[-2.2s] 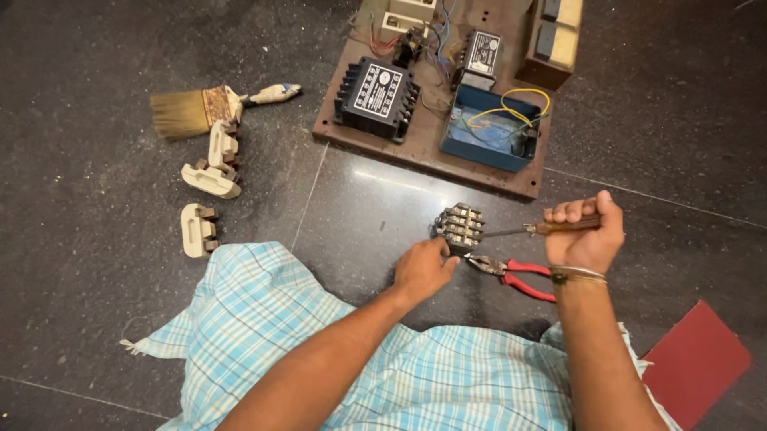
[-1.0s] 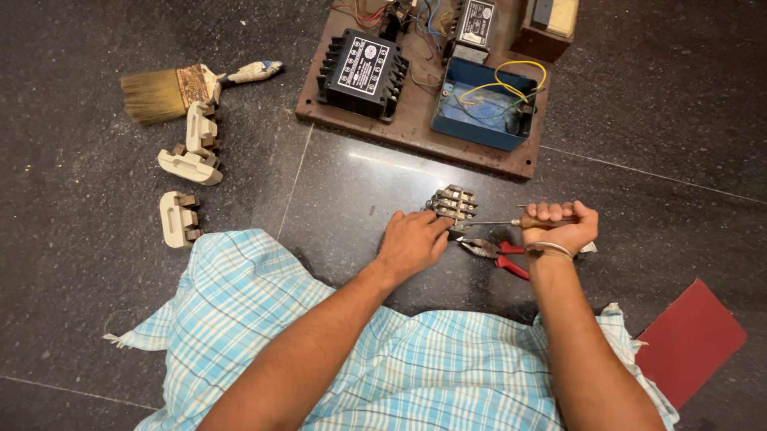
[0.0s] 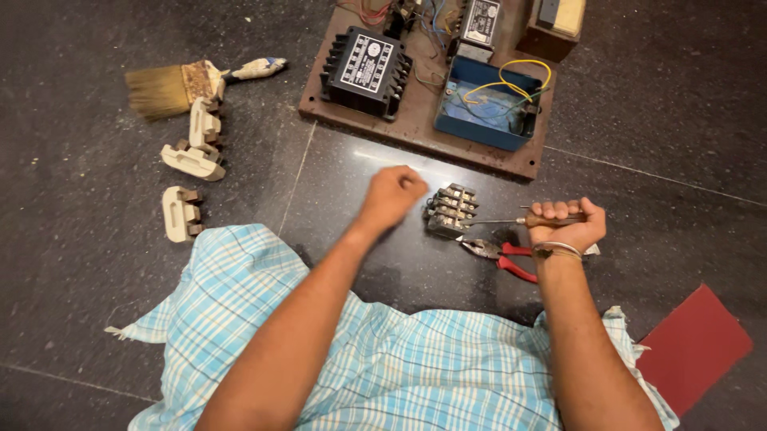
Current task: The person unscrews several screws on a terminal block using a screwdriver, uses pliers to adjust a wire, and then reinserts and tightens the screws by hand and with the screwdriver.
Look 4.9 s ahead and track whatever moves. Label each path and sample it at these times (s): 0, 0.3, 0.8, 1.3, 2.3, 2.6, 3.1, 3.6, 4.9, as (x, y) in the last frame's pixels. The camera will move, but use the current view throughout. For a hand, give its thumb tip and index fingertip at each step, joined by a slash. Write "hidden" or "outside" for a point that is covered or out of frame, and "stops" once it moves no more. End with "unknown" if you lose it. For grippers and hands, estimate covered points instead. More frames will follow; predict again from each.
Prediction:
wooden-handled screwdriver: (527, 220) (532, 216) (535, 208) (535, 206) (517, 206) (521, 208) (546, 192) (530, 184) (521, 222)
left hand: (423, 188)/(422, 188) (349, 200)/(345, 190) (388, 184)/(384, 180) (456, 219)/(461, 203) (446, 202)/(432, 191) (447, 204)/(436, 192) (442, 191)/(436, 180) (432, 184)/(432, 176) (361, 155)/(354, 178)
right hand: (586, 200)/(577, 215) (591, 195)/(580, 209) (598, 191)/(586, 206) (593, 190)/(584, 204) (569, 189)/(566, 190) (582, 186)/(578, 193) (537, 189)/(549, 189) (525, 184)/(546, 183) (566, 181)/(555, 191)

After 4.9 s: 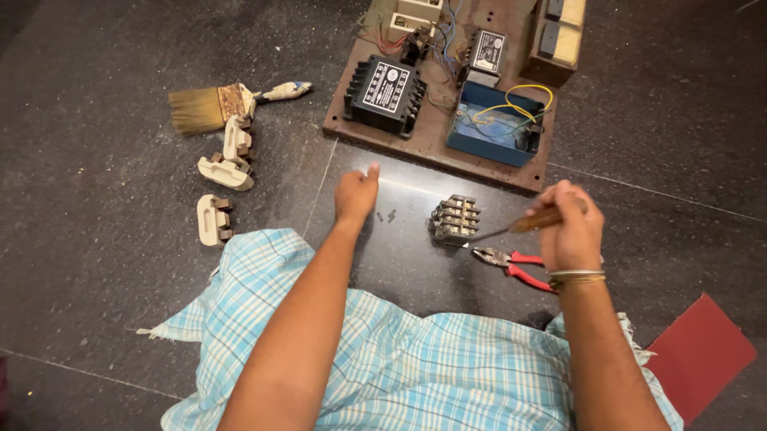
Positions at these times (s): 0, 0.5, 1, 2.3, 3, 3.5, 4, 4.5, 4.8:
wooden-handled screwdriver: (525, 224) (523, 199) (524, 205) (523, 208) (523, 207) (526, 209) (522, 211) (523, 219) (525, 219)
left hand: (377, 167)/(368, 188) (442, 200)/(443, 192) (453, 210)/(458, 201) (457, 198)/(445, 197) stops
right hand: (564, 187)/(554, 196) (585, 181)/(560, 191) (574, 188)/(562, 196) (568, 193)/(557, 202) (570, 193)/(559, 200) (573, 194)/(562, 202) (568, 198)/(558, 206) (564, 210)/(556, 216) (566, 211)/(558, 216)

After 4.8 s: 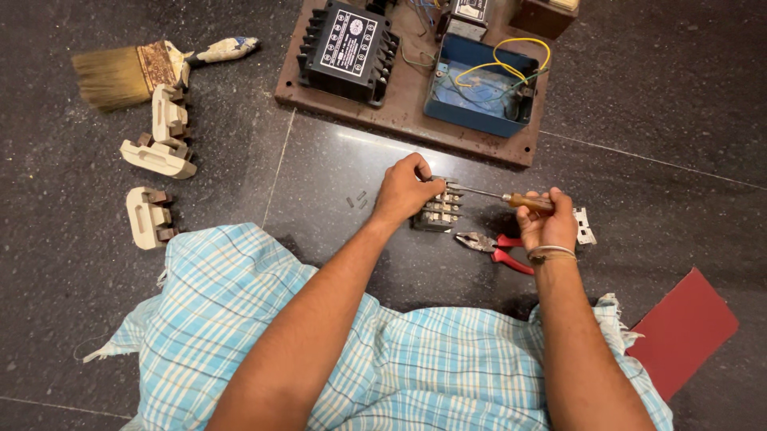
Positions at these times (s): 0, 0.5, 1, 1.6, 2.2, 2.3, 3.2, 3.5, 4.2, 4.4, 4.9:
wooden-handled screwdriver: (512, 199) (511, 196) (512, 197) (509, 196) (502, 196) (501, 196) (509, 196) (512, 200) (499, 217) stops
left hand: (441, 181)/(424, 179) (439, 176)/(431, 180) (441, 182)/(427, 181) (435, 190)/(433, 188) (431, 187)/(439, 182) (434, 189)/(438, 184) (344, 182)/(346, 180) (351, 168)/(345, 172) (415, 236)/(419, 212) (417, 237)/(422, 216) (423, 243)/(423, 213)
right hand: (557, 190)/(547, 195) (558, 185)/(547, 192) (559, 186)/(548, 192) (557, 186)/(546, 189) (547, 183)/(537, 189) (543, 186)/(532, 189) (556, 186)/(544, 189) (561, 192)/(548, 193) (551, 202)/(545, 203) (555, 204)/(550, 207) (549, 205)/(544, 210)

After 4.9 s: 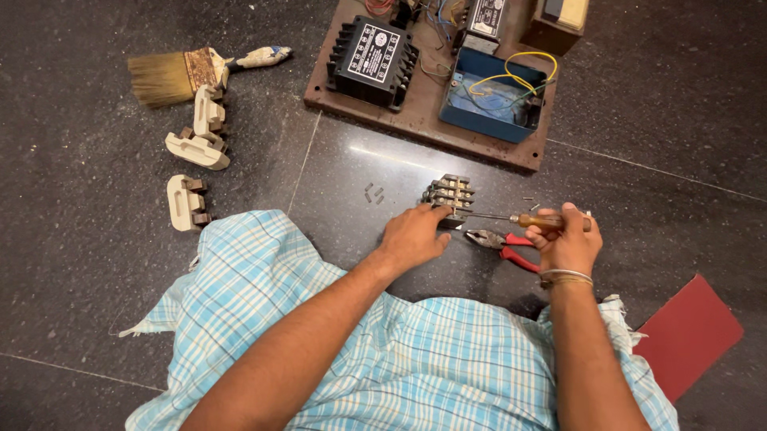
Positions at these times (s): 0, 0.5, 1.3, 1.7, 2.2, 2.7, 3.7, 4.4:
wooden-handled screwdriver: (520, 219) (515, 225) (517, 214) (518, 213) (519, 211) (515, 211) (536, 203) (523, 197)
left hand: (447, 237)/(447, 209) (451, 233)/(452, 211) (456, 233)/(454, 211) (454, 234)/(455, 211) (450, 230)/(450, 212) (450, 214)/(450, 214) (433, 191)/(425, 192) (402, 198)/(403, 193)
right hand: (571, 204)/(566, 210) (563, 218)/(553, 221) (558, 204)/(561, 202) (560, 200)/(563, 199) (563, 196)/(567, 195) (561, 195)/(556, 191) (588, 193)/(588, 189) (572, 183)/(572, 181)

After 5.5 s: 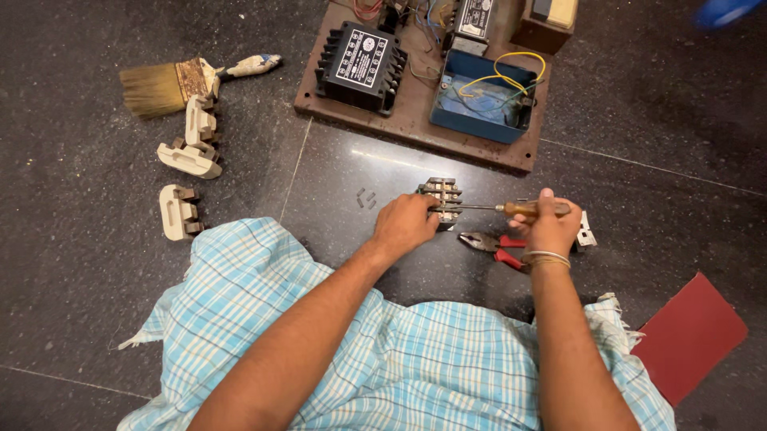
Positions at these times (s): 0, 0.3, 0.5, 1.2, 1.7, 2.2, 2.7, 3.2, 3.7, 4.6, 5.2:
wooden-handled screwdriver: (506, 207) (501, 208) (502, 208) (502, 209) (512, 203) (511, 201) (508, 194) (503, 195) (502, 199) (502, 199) (511, 192)
left hand: (436, 217)/(436, 204) (435, 217)/(436, 203) (436, 213)/(436, 203) (440, 206)/(435, 206) (416, 186)/(409, 187) (363, 207)/(362, 198) (433, 202)/(433, 197) (428, 199)/(429, 196) (433, 200)/(432, 197) (437, 201)/(434, 202) (425, 192)/(424, 193)
right hand: (547, 188)/(543, 199) (541, 199)/(539, 197) (541, 198)/(537, 197) (540, 200)/(541, 200) (555, 192)/(563, 192) (554, 188)/(564, 191) (548, 172)/(567, 176) (541, 174)/(558, 180) (539, 185)/(545, 186) (538, 187)/(545, 185) (550, 173)/(565, 175)

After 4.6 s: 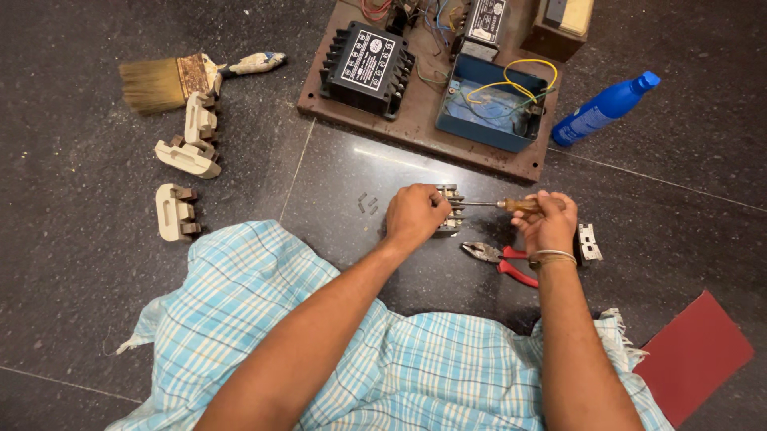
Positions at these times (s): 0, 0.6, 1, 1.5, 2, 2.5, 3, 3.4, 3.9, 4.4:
right hand: (544, 194)/(551, 192) (558, 181)/(572, 184) (553, 179)/(571, 185) (547, 191)/(553, 193) (544, 195)/(546, 194) (542, 195)/(546, 194) (552, 192)/(561, 189) stops

